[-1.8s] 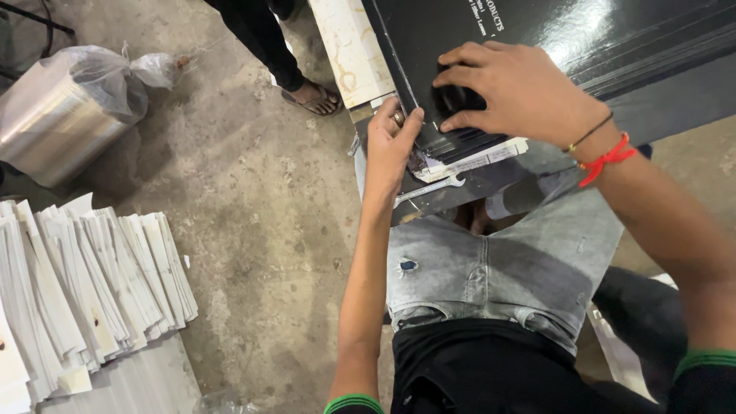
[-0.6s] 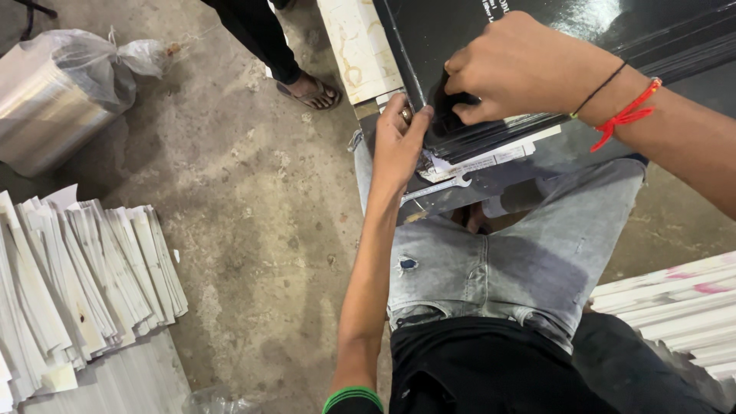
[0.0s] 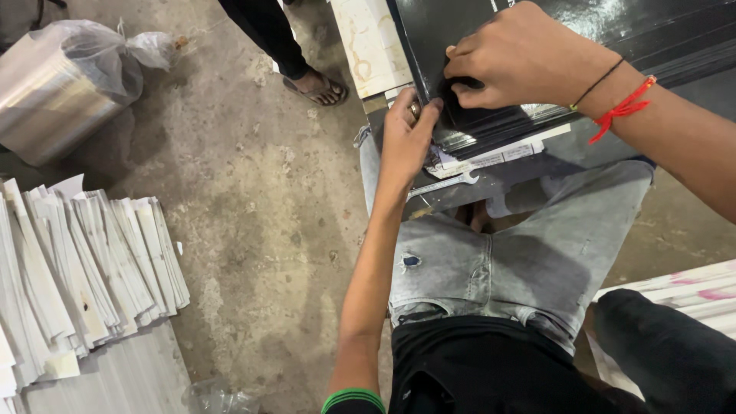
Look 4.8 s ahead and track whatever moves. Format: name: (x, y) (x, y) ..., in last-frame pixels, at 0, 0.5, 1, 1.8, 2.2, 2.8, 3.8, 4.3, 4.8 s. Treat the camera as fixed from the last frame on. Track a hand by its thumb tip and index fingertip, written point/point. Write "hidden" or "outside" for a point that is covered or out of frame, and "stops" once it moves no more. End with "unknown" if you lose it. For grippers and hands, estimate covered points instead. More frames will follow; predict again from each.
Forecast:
glossy black printed sheet: (552, 23) (569, 16) (562, 9) outside outside outside hidden hidden hidden
glossy black printed sheet: hidden hidden hidden hidden (621, 22) (594, 16) (573, 6) outside (607, 9)
left hand: (440, 103)/(441, 95) (439, 103)/(438, 85) (438, 100)/(444, 92) (423, 105)/(430, 89) (431, 100)/(440, 91) (426, 102)/(441, 83) (438, 92)/(443, 86) (432, 94)/(425, 89) (444, 104)/(422, 70)
right hand: (462, 92)/(470, 76) (464, 85)/(433, 73) (462, 98)/(444, 64) (447, 100)/(454, 51) (450, 76)/(454, 56) (450, 105)/(460, 92) (449, 91)/(460, 69) outside (456, 31)/(467, 25)

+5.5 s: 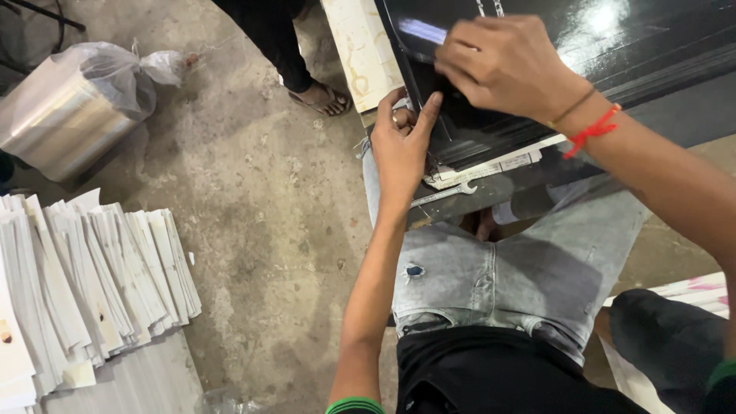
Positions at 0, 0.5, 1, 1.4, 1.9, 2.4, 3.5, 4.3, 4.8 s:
glossy black printed sheet: (552, 29) (557, 27) (500, 27) (500, 27) hidden hidden hidden hidden hidden
glossy black printed sheet: hidden hidden (592, 62) (584, 60) (594, 45) (587, 45) (484, 39) (484, 39) hidden
glossy black printed sheet: hidden hidden hidden hidden hidden hidden (584, 70) (583, 67) (572, 49)
left hand: (437, 99)/(410, 92) (435, 99)/(418, 85) (434, 112)/(425, 76) (429, 127)/(422, 90) (429, 117)/(414, 90) (420, 100)/(412, 94) (432, 108)/(415, 86) (437, 114)/(419, 83) (438, 112)/(422, 81)
right hand: (445, 70)/(449, 55) (433, 71)/(445, 59) (455, 118)/(464, 78) (439, 103)/(466, 78) (444, 92)/(464, 81) (445, 111)/(451, 80) (469, 127)/(470, 89) (461, 142)/(472, 82) (475, 97)/(478, 75)

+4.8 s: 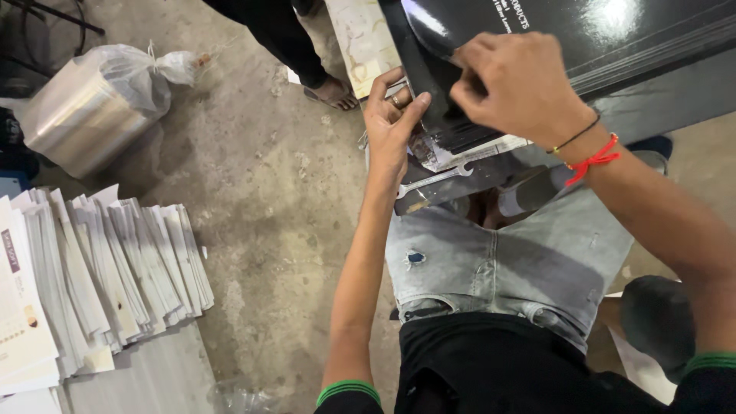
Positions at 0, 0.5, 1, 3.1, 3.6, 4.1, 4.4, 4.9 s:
glossy black printed sheet: (552, 29) (533, 23) (513, 16) hidden hidden hidden hidden hidden
glossy black printed sheet: hidden hidden hidden (619, 1) (497, 17) (475, 18) stops
glossy black printed sheet: hidden hidden hidden hidden hidden (578, 50) (576, 53) (561, 44)
left hand: (425, 98)/(410, 69) (421, 96)/(412, 68) (432, 99)/(434, 86) (429, 95)/(428, 89) (432, 98)/(429, 90) (429, 90)/(416, 114) (421, 85)/(408, 116) (417, 90)/(422, 103)

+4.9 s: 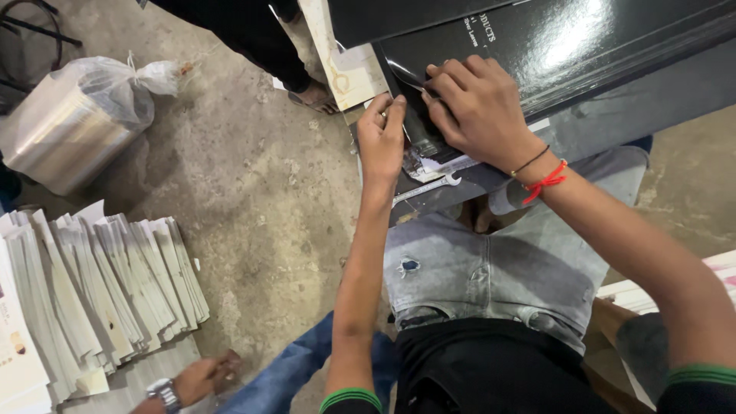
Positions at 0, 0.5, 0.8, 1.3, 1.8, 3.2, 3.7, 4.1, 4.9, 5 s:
glossy black printed sheet: (541, 48) (538, 39) (629, 12) (504, 29) (469, 35) hidden hidden hidden hidden hidden
glossy black printed sheet: hidden hidden hidden hidden (560, 62) (530, 42) (521, 25) hidden hidden hidden
left hand: (401, 97)/(406, 109) (403, 100)/(406, 107) (410, 107)/(406, 109) (415, 100)/(405, 114) (399, 88)/(397, 118) (406, 103)/(405, 113) (409, 102)/(407, 108) (369, 110)/(372, 102) (330, 39)/(332, 40) (356, 53)/(364, 50)
right hand: (428, 99)/(433, 83) (448, 85)/(446, 85) outside/(529, 1) (412, 97)/(414, 80) (413, 141)/(432, 93) (437, 94)/(427, 77) (408, 80)/(396, 54) (454, 224)/(451, 206) (496, 334)/(491, 320) (492, 325)/(488, 311)

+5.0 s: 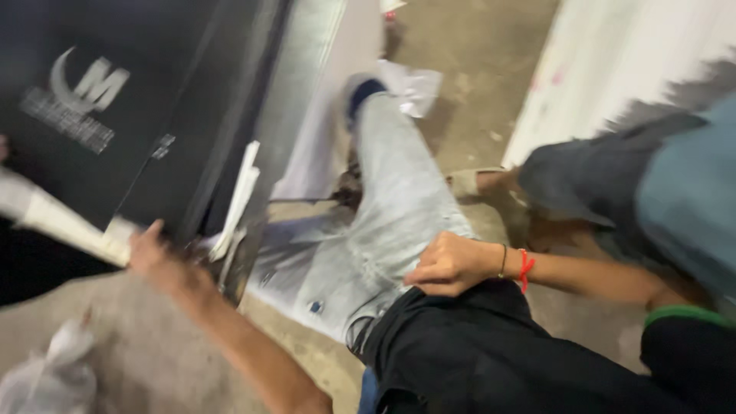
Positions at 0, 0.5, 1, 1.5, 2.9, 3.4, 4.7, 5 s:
glossy black printed sheet: (103, 86) (138, 163) (149, 117) (108, 122) hidden hidden hidden hidden
glossy black printed sheet: hidden hidden hidden hidden (146, 122) (95, 115) hidden hidden
glossy black printed sheet: hidden hidden hidden hidden hidden hidden (109, 66) (76, 143)
glossy black printed sheet: hidden hidden hidden hidden hidden hidden (117, 178) (140, 107)
left hand: (148, 231)/(154, 220) (173, 214)/(180, 221) (157, 222)/(185, 238) (180, 213)/(176, 214) (171, 211)/(179, 218) (178, 212)/(175, 215) (160, 219)/(175, 219) (174, 216)/(174, 214)
right hand: (422, 286)/(409, 281) (190, 215)/(176, 206) (166, 191)/(153, 176) (108, 205)/(99, 206) (169, 184)/(162, 180) (96, 180)/(86, 190) (90, 117)/(97, 122) (130, 185)/(119, 194)

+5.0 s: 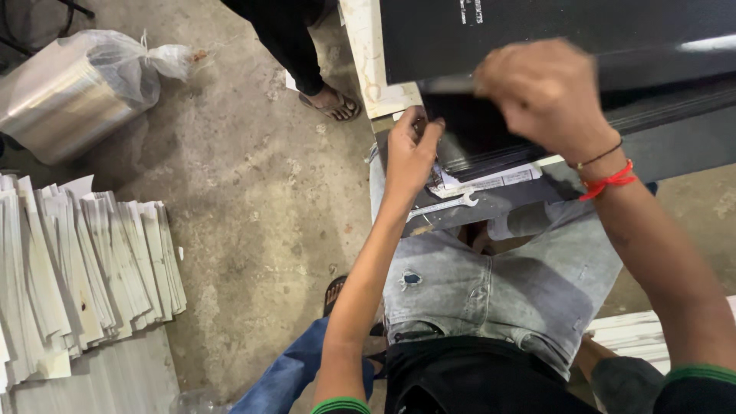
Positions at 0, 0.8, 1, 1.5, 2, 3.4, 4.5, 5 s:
glossy black printed sheet: (621, 69) outside outside outside outside hidden hidden hidden
glossy black printed sheet: hidden hidden hidden hidden hidden (473, 75) (658, 97) (655, 90)
left hand: (440, 121)/(438, 118) (442, 132)/(436, 116) (478, 118)/(471, 112) (406, 141)/(408, 149) (443, 147)/(440, 132) (453, 144)/(442, 143) (457, 124)/(446, 121) (438, 117)/(437, 131)
right hand: (500, 87)/(491, 85) (491, 167)/(500, 150) (450, 180)/(448, 153) (489, 160)/(489, 145) (489, 145)/(495, 135) (541, 65)/(557, 72) (482, 162)/(485, 126) (489, 133)/(503, 126)

